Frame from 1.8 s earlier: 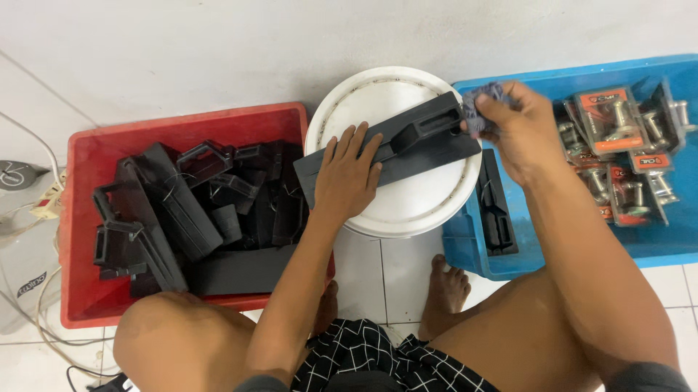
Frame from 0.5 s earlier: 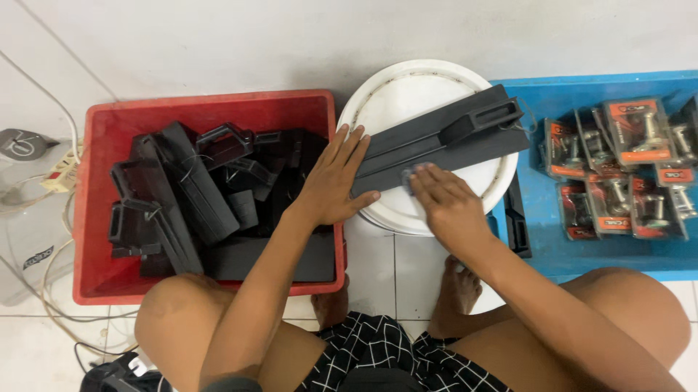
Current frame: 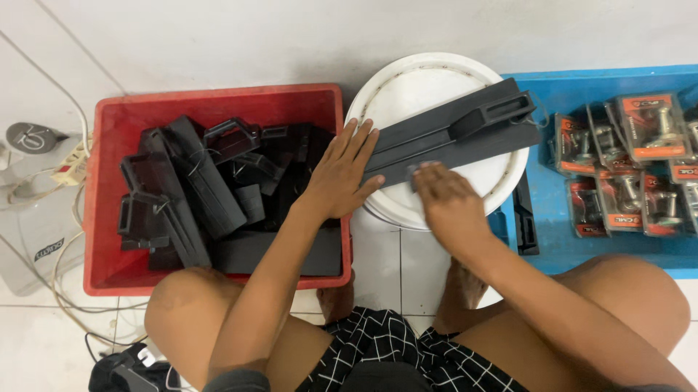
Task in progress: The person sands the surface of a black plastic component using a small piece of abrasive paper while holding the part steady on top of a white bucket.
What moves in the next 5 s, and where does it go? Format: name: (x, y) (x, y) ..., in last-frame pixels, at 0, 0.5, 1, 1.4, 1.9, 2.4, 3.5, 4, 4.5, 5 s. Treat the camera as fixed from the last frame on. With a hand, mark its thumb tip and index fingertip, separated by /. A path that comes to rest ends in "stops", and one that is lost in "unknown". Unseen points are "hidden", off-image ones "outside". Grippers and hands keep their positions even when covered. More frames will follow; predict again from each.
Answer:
black plastic plastering trowel: (445, 136) (444, 139) (442, 135) (442, 136) (441, 136) (441, 136) (429, 138) stops
small blue-grey abrasive paper: (416, 174) (426, 170) (427, 165) (407, 176) (380, 175) (366, 181) hidden (375, 161) (371, 140) (354, 151)
left hand: (385, 180)/(377, 133) (386, 188)/(377, 134) (386, 188)/(375, 135) (386, 189)/(375, 135) (385, 218)/(376, 136) (380, 224)/(373, 129) (368, 198)/(326, 111) (368, 200)/(331, 114) stops
right hand: (424, 184)/(415, 175) (434, 180)/(426, 169) (437, 174)/(428, 163) (415, 187)/(406, 179) (384, 191)/(380, 179) (381, 190)/(372, 184) (360, 160)/(345, 150) (385, 167)/(370, 139) (372, 147)/(368, 134) (370, 162)/(353, 157)

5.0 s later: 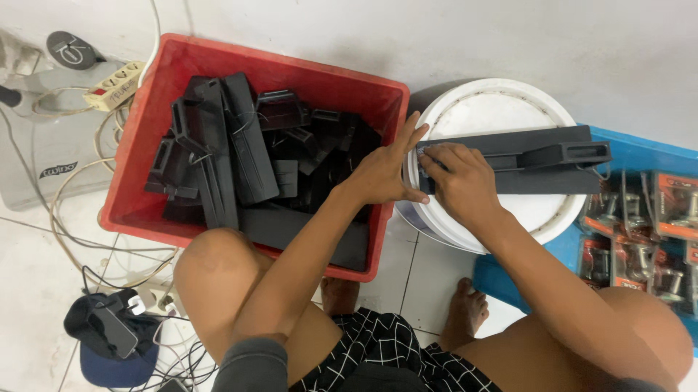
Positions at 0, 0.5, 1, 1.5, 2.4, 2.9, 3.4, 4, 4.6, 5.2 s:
small blue-grey abrasive paper: (425, 156) (428, 157) (431, 151) (431, 156) (432, 152) (433, 157) (431, 162) (431, 172) (428, 177) (435, 184)
right hand: (438, 170)/(422, 161) (432, 168)/(420, 159) (431, 157)/(419, 149) (434, 164)/(420, 156) (440, 159)/(421, 151) (438, 165)/(421, 160) (434, 169)/(420, 168) (437, 182)/(428, 180) (437, 182)/(426, 183) (446, 194)/(431, 194)

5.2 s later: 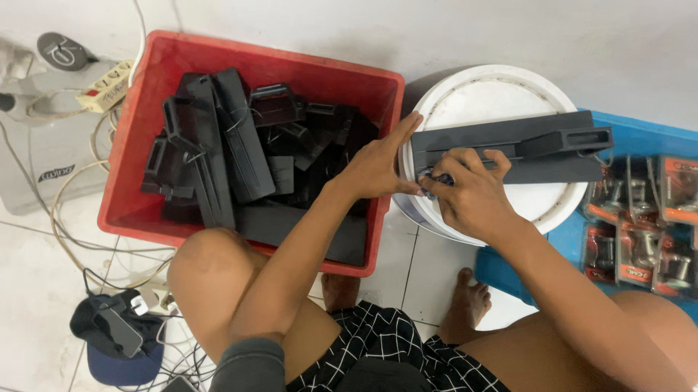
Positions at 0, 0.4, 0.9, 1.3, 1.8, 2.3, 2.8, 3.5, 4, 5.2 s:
black plastic plastering trowel: (506, 150) (510, 149) (514, 150) (510, 152) (521, 154) (519, 151) (560, 106) (535, 100) (530, 110) (552, 117)
small blue-grey abrasive paper: (430, 177) (464, 181) (517, 176) (577, 162) (611, 136) (598, 140) (554, 154) (570, 135) (569, 140) (572, 159)
left hand: (420, 197)/(419, 113) (422, 196)/(419, 113) (427, 198)/(425, 115) (409, 180)/(431, 153) (419, 166)/(436, 150) (484, 129)/(488, 95) (604, 98)/(563, 36) (512, 111)/(494, 117) (509, 122)/(494, 122) (528, 142)/(507, 136)
right hand: (440, 188)/(425, 188) (470, 191)/(455, 189) (524, 186)/(511, 180) (591, 181)/(570, 157) (614, 137)/(606, 128) (591, 144)/(586, 142) (532, 159)/(532, 149) (550, 143)/(545, 134) (550, 145)/(542, 140) (554, 167)/(551, 156)

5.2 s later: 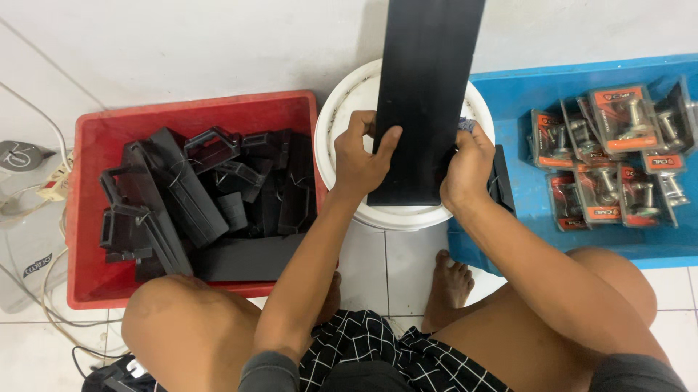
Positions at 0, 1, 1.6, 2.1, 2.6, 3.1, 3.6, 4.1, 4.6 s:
black plastic plastering trowel: (423, 96) (405, 130) (401, 130) (406, 128) (399, 128) stops
small blue-grey abrasive paper: (466, 126) (452, 130) (418, 170) (424, 169) (415, 155) (413, 136) (411, 127) (407, 131) (405, 137)
left hand: (395, 127)/(381, 126) (387, 130)/(392, 116) (381, 134)/(357, 102) (427, 220)/(421, 189) (409, 222)/(417, 194) stops
right hand: (454, 138)/(446, 129) (453, 137)/(448, 132) (436, 178)/(417, 172) (441, 183)/(420, 171) (417, 201)/(411, 157) (411, 188)/(413, 142) (405, 174)/(404, 133) (406, 181)/(401, 140) (407, 178)/(400, 144)

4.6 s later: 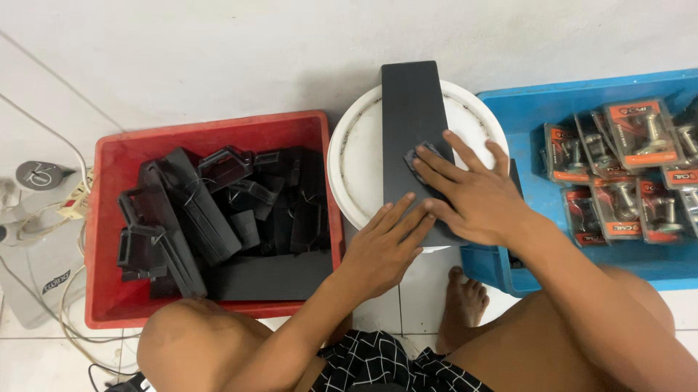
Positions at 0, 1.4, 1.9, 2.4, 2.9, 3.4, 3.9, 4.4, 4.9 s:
small blue-grey abrasive paper: (421, 159) (422, 160) (423, 141) (427, 123) (424, 114) (424, 119) stops
left hand: (422, 247)/(435, 215) (423, 252)/(436, 210) (448, 234)/(435, 187) (450, 213)/(433, 172) (469, 254)/(447, 177) (454, 255)/(460, 186) (447, 254)/(450, 186) (440, 253)/(445, 192) (441, 254)/(448, 192)
right hand: (425, 201)/(416, 166) (422, 187)/(416, 163) (431, 161)/(420, 144) (428, 153)/(421, 128) (418, 148)/(417, 115) (419, 155)/(420, 128) (415, 155)/(415, 125) stops

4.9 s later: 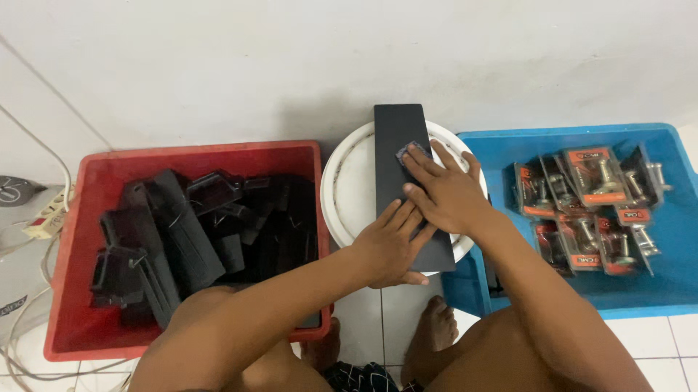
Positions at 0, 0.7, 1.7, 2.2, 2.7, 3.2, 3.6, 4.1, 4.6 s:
small blue-grey abrasive paper: (411, 156) (414, 167) (415, 154) (400, 162) (394, 167) (392, 172) (381, 164) (387, 166) (394, 173)
right hand: (409, 188)/(404, 159) (415, 189)/(410, 170) (413, 184)/(410, 158) (397, 195)/(392, 168) (392, 197)/(384, 172) (390, 198)/(385, 183) (381, 200)/(379, 175) (388, 199)/(384, 177) (397, 195)/(392, 182)

